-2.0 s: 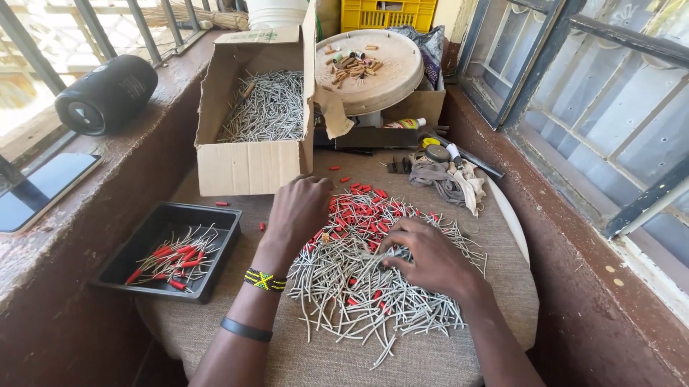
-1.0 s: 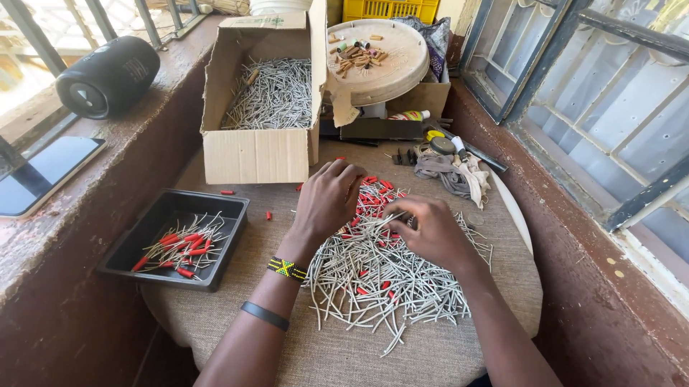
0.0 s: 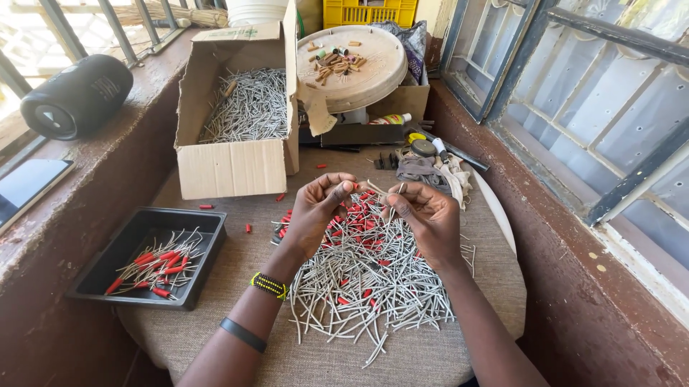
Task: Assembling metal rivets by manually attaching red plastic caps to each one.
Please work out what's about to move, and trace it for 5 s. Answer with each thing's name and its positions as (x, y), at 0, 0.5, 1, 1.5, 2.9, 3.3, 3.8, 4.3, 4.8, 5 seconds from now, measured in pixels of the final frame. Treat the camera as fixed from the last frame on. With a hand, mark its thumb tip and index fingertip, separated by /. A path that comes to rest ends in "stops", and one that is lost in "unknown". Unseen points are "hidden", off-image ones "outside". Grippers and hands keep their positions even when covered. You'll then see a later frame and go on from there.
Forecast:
red plastic cap: (355, 186) (358, 187) (355, 186) (364, 197) (361, 190) (361, 190) (366, 193) (364, 193) (357, 189) (357, 189)
left hand: (350, 185)/(354, 179) (353, 184)/(355, 182) (349, 181)/(355, 184) (366, 196)/(366, 192) (354, 191)/(358, 185) (356, 191)/(359, 186) (362, 196)/(363, 187) (357, 193)/(363, 191) (350, 184)/(358, 192) (350, 183)/(359, 193)
right hand: (387, 198)/(387, 191) (386, 207)/(388, 201) (391, 204)/(390, 201) (378, 203)/(380, 202) (394, 194)/(392, 193) (393, 195)/(389, 193) (388, 198)/(386, 195) (381, 202)/(379, 190) (413, 192)/(410, 188) (403, 195)/(404, 193)

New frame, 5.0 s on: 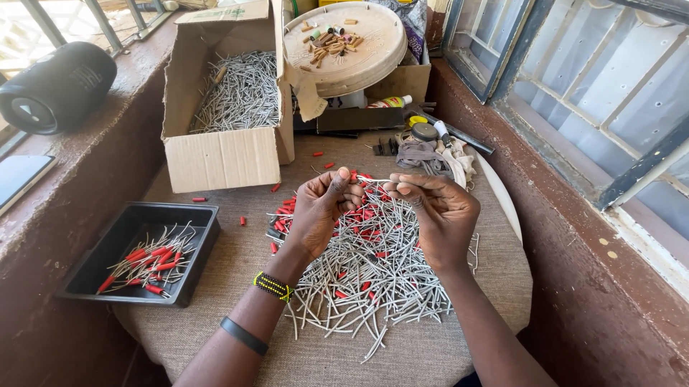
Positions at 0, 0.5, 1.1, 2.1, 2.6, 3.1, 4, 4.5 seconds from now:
red plastic cap: (353, 177) (351, 172) (364, 181) (351, 177) (357, 185) (353, 183) (285, 169) hidden
small bunch of grey metal pins: (375, 181) (368, 174) (381, 181) (355, 185) (361, 191) (359, 191) (294, 183) hidden
left hand: (346, 171)/(356, 182) (345, 170)/(352, 171) (357, 180)/(360, 178) (351, 178)/(356, 178) (357, 182)/(365, 188) (355, 182)/(361, 186) (296, 168)/(300, 170) (140, 224)/(139, 231)
right hand: (401, 184)/(402, 181) (394, 184)/(392, 179) (403, 182)/(402, 176) (366, 206)/(359, 206) (364, 203)/(358, 207) (358, 203)/(351, 210) (361, 203)/(348, 205) (350, 226)/(342, 235)

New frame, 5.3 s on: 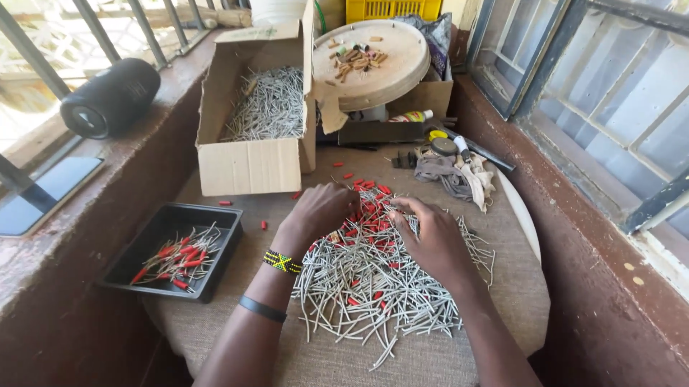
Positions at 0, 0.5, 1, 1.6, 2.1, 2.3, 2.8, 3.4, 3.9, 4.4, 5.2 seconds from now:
red plastic cap: hidden hidden hidden hidden hidden hidden (364, 188) (367, 197) (380, 215) (384, 211) (381, 206)
small bunch of grey metal pins: hidden hidden hidden hidden hidden (371, 243) (389, 218) (380, 221) (383, 225) (394, 221) (394, 213)
left hand: (351, 211)/(352, 211) (358, 215)/(367, 198) (358, 186)/(363, 181) (351, 192)/(359, 187) (357, 193)/(359, 186) (367, 186)/(361, 176) (363, 178)/(360, 165) (360, 188)/(357, 183) (381, 209)/(373, 191) (386, 216)/(375, 192) (382, 209)/(375, 193)
right hand: (394, 215)/(393, 204) (400, 222)/(395, 212) (382, 257)/(370, 250) (355, 282)/(345, 250) (363, 269)/(355, 258) (371, 251)/(368, 240) (383, 223)/(377, 224) (386, 226)/(375, 236) (388, 227)/(379, 238) (398, 222)/(387, 230) (399, 219)/(385, 228)

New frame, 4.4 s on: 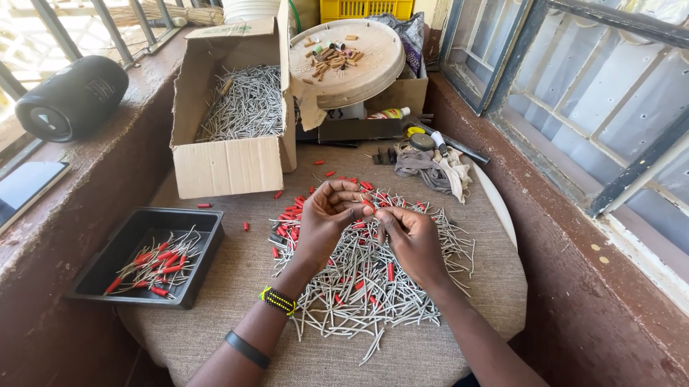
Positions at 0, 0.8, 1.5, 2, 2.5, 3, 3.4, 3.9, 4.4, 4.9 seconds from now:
red plastic cap: (368, 205) (365, 201) (360, 195) (354, 192) (369, 201) (370, 204) (375, 209) (360, 194) stops
small bunch of grey metal pins: (378, 215) (377, 207) (377, 201) (372, 197) (379, 203) (379, 205) (381, 213) (377, 199) (390, 189) (374, 200)
left hand: (370, 211)/(358, 187) (366, 204)/(359, 188) (353, 193)/(352, 186) (347, 190)/(347, 188) (363, 199)/(360, 199) (367, 199)/(363, 200) (373, 205)/(369, 204) (357, 191)/(355, 195) stops
right hand: (382, 216)/(371, 224) (383, 212)/(370, 222) (398, 205)/(381, 209) (393, 210)/(383, 196) (395, 211)/(381, 206) (399, 213)/(383, 209) (390, 216)/(377, 209) (390, 213)/(382, 200) (406, 201)/(399, 171) (399, 210)/(392, 201)

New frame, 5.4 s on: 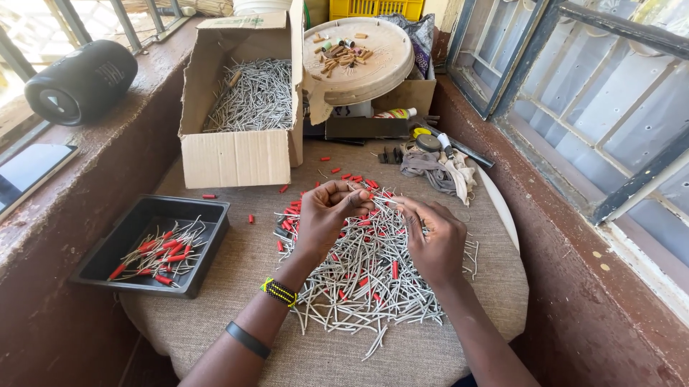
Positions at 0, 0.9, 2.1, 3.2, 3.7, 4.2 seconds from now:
red plastic cap: (370, 196) (375, 198) (355, 184) (172, 197) (191, 217) (207, 236)
small bunch of grey metal pins: (384, 201) (387, 207) (360, 202) hidden hidden hidden
left hand: (368, 192)/(365, 190) (374, 196)/(372, 188) (362, 191)/(361, 182) (177, 203)/(178, 193) (309, 194)/(318, 191) (339, 216)/(337, 213)
right hand: (405, 209)/(396, 202) (394, 211)/(392, 208) (380, 223)/(369, 235) (382, 219)/(373, 237) (377, 230)/(370, 233) (385, 238)/(376, 215)

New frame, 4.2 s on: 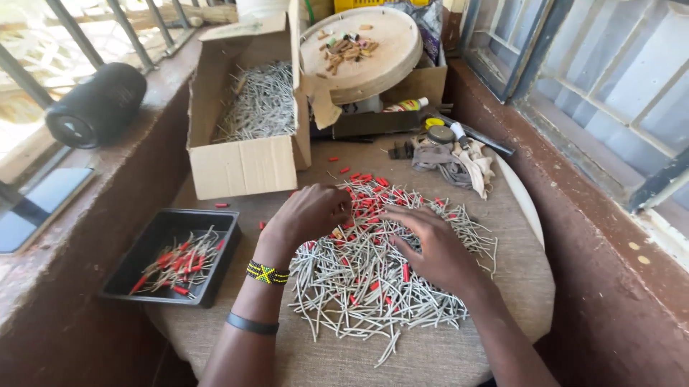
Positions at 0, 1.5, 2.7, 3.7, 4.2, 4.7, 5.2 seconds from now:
red plastic cap: hidden hidden (389, 199) (370, 199) (370, 189) (374, 192) (389, 200)
small bunch of grey metal pins: hidden (419, 211) (412, 187) (382, 206) (385, 202) (388, 203) (400, 206)
left hand: (348, 219)/(346, 215) (382, 209)/(384, 200) (390, 201)/(386, 191) (381, 208)/(378, 184) (365, 180)/(369, 175) (370, 182)/(371, 175) (386, 196)/(384, 177)
right hand: (394, 240)/(384, 217) (420, 217)/(413, 207) (408, 192)/(411, 182) (393, 217)/(385, 207) (394, 213)/(392, 206) (397, 213)/(397, 207) (396, 211)/(399, 206)

